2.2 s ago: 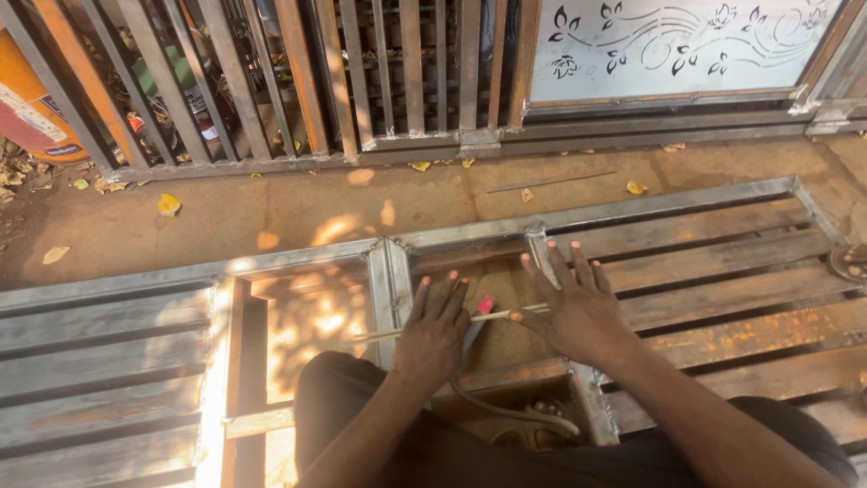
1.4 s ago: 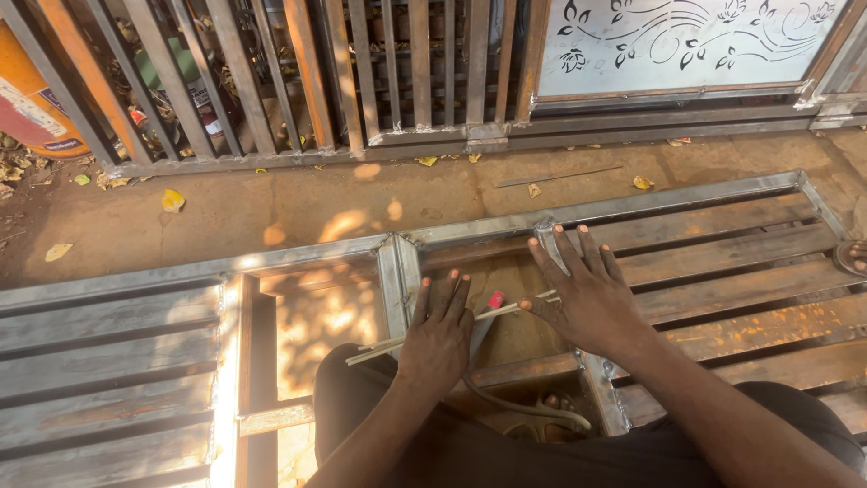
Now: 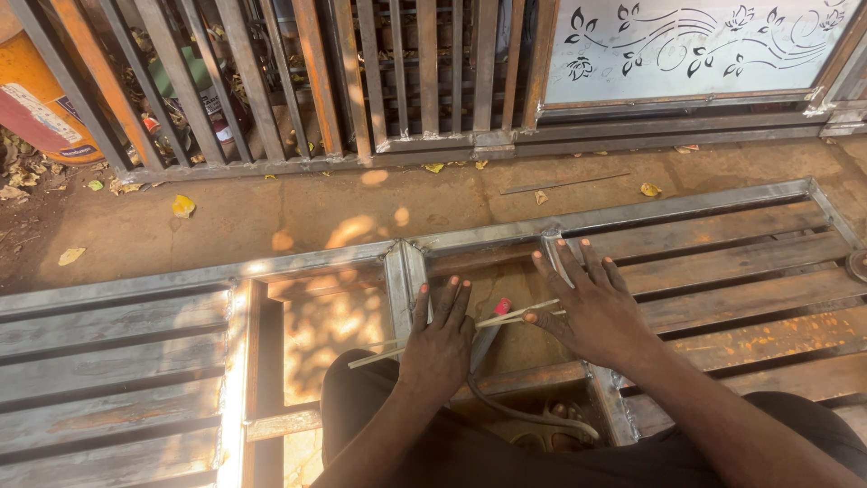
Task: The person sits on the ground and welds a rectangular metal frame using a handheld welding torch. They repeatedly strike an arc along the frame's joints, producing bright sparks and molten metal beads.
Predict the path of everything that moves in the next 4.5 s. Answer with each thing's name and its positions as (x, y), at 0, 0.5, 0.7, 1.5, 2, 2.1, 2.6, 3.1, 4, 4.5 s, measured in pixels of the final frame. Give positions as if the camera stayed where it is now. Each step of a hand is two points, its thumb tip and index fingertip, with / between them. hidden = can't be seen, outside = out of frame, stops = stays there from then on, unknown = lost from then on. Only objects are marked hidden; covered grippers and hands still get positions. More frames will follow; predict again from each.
electrode holder with pink tip: (489, 332) (489, 332) (489, 332) (489, 332) (489, 332) (476, 333) (486, 328) (432, 203) (404, 251) (406, 252)
bunch of welding rods: (458, 329) (457, 328) (456, 329) (426, 306) (313, 395) (308, 400) (309, 380) (312, 384) stops
left hand: (464, 337)/(460, 327) (460, 335)/(454, 326) (459, 335)/(454, 326) (383, 345)/(384, 336) (311, 388)/(304, 380) (313, 388)/(307, 372) (314, 367)/(298, 367) (322, 373)/(306, 371) (320, 376)/(307, 377) (318, 377)/(307, 382)
right hand: (531, 318)/(538, 252) (531, 319)/(537, 253) (530, 320)/(537, 253) (537, 315)/(549, 252) (486, 332)/(498, 302) (476, 305)/(496, 292) (469, 340)/(478, 344) (435, 253)/(439, 243) (399, 291)/(426, 254) (402, 297)/(427, 258)

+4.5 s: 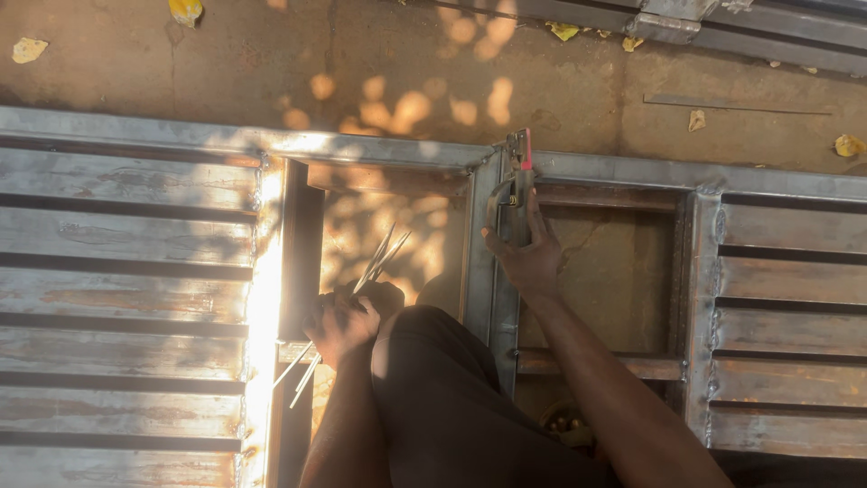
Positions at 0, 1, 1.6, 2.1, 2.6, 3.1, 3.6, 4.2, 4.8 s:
electrode holder with pink tip: (518, 187) (521, 192) (521, 210) (518, 200) (517, 199) (520, 192) (514, 196) (513, 205) (514, 195)
right hand: (485, 236)/(536, 189) (488, 239)/(539, 196) (489, 245)/(521, 209) (485, 240)/(529, 192) (486, 242)/(528, 196) (488, 242)/(536, 196) (486, 245)/(531, 200) (484, 248)/(510, 207) (486, 242)/(531, 196)

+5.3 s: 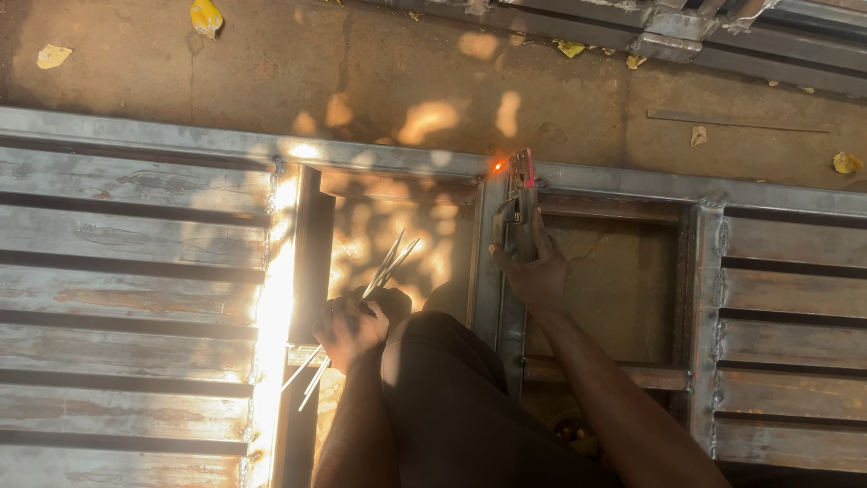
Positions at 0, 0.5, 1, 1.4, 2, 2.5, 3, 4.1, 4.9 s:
left hand: (368, 305)/(357, 292) (367, 307)/(357, 305) (364, 299)/(355, 301) (368, 305)/(357, 303) (365, 306)/(356, 310) (369, 303)/(358, 306) (365, 305)/(357, 302) (364, 306)/(356, 307) (369, 306)/(355, 300)
right hand: (492, 254)/(539, 211) (492, 251)/(517, 225) (494, 252)/(539, 207) (491, 253)/(537, 209) (488, 259)/(519, 216) (492, 254)/(523, 214) (493, 251)/(537, 209) (493, 248)/(528, 216) (491, 254)/(539, 212)

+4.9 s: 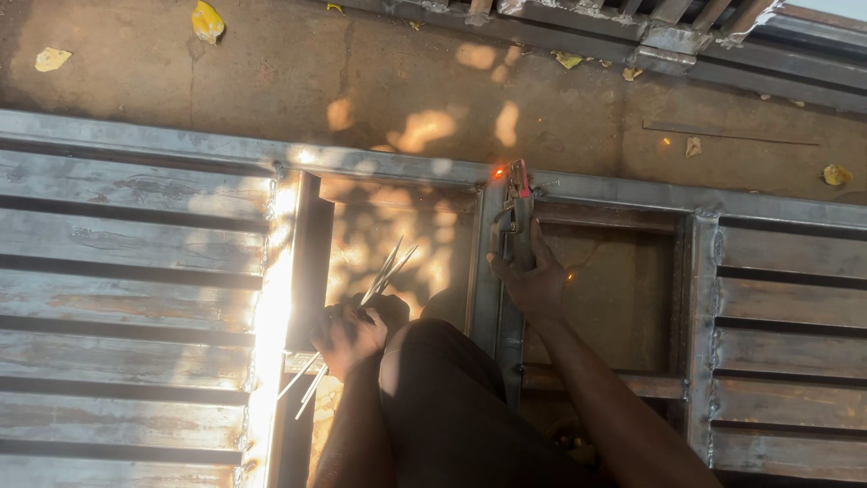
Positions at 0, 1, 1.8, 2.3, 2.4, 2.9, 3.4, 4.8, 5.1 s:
electrode holder with pink tip: (519, 214) (517, 215) (519, 212) (520, 218) (518, 221) (522, 225) (526, 228) outside outside
bunch of welding rods: (354, 317) (354, 318) (353, 317) (354, 317) (354, 317) (352, 316) (356, 333) (408, 180) (725, 423)
left hand: (367, 311)/(353, 305) (363, 311)/(355, 314) (364, 312)/(354, 310) (362, 311)/(353, 314) (362, 311)/(353, 315) (361, 312)/(353, 318) (360, 311)/(349, 312) (408, 221)/(419, 213) (761, 423)/(742, 422)
right hand: (490, 260)/(537, 218) (489, 258)/(535, 218) (491, 256)/(537, 213) (494, 252)/(527, 218) (494, 252)/(529, 217) (499, 258)/(539, 222) (499, 262)/(530, 229) outside outside

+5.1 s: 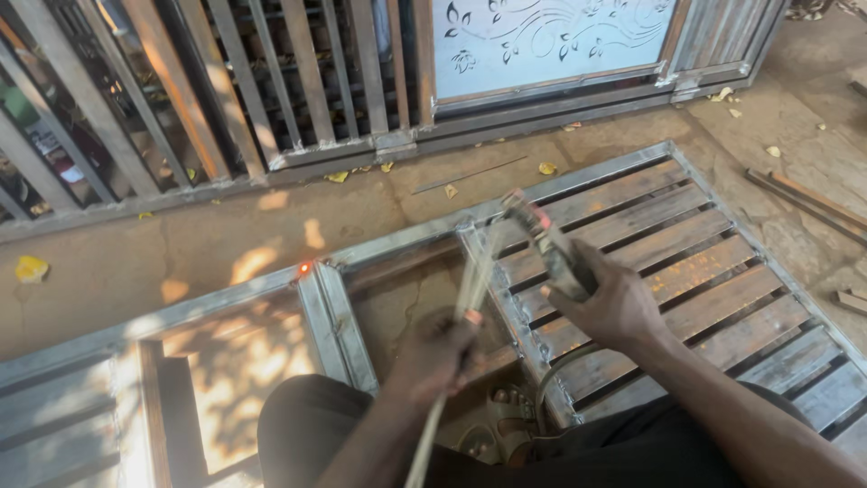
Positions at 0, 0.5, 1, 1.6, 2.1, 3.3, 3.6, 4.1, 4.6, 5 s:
electrode holder with pink tip: (550, 247) (599, 254) (557, 305) (554, 307) (548, 296) (597, 273) (559, 247) (410, 279) (379, 287) (379, 288)
bunch of welding rods: (458, 339) (368, 315) (372, 319) (410, 308) (416, 299) (230, 403) (200, 419) (246, 439) (233, 443) (236, 443)
single welding rod: hidden hidden hidden hidden (449, 298) (439, 203) (437, 186) (328, 240) (312, 249) (313, 253)
left hand: (467, 325)/(474, 334) (369, 290)/(379, 292) (340, 315)/(336, 290) (367, 347)/(365, 314) (381, 342)/(374, 318) (155, 435)/(130, 378) (206, 426)/(206, 428) (242, 433)/(219, 436) (248, 429)/(235, 440) (249, 430)/(236, 440)
right hand: (552, 292)/(578, 238) (598, 266)/(591, 254) (585, 330)/(546, 316) (586, 343)/(547, 318) (558, 355)/(569, 288) (661, 230)/(581, 254) (583, 257)/(551, 263) (401, 354)/(432, 276) (377, 353)/(387, 282) (379, 354)/(385, 283)

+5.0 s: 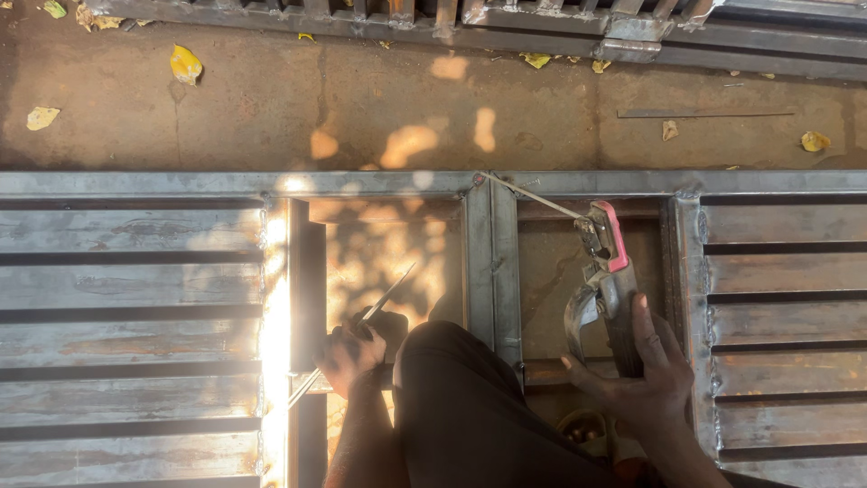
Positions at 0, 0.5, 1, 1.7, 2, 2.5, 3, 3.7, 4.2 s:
electrode holder with pink tip: (612, 286) (611, 288) (652, 273) (622, 282) (612, 283) (608, 289) stops
single welding rod: (535, 197) (533, 198) (564, 190) (538, 198) (527, 207) (533, 206) (533, 206) (530, 213) (529, 214)
right hand: (570, 359)/(637, 292) (567, 361)/(636, 296) (613, 330)/(674, 284) (576, 363)/(650, 294) (566, 362)/(635, 298) stops

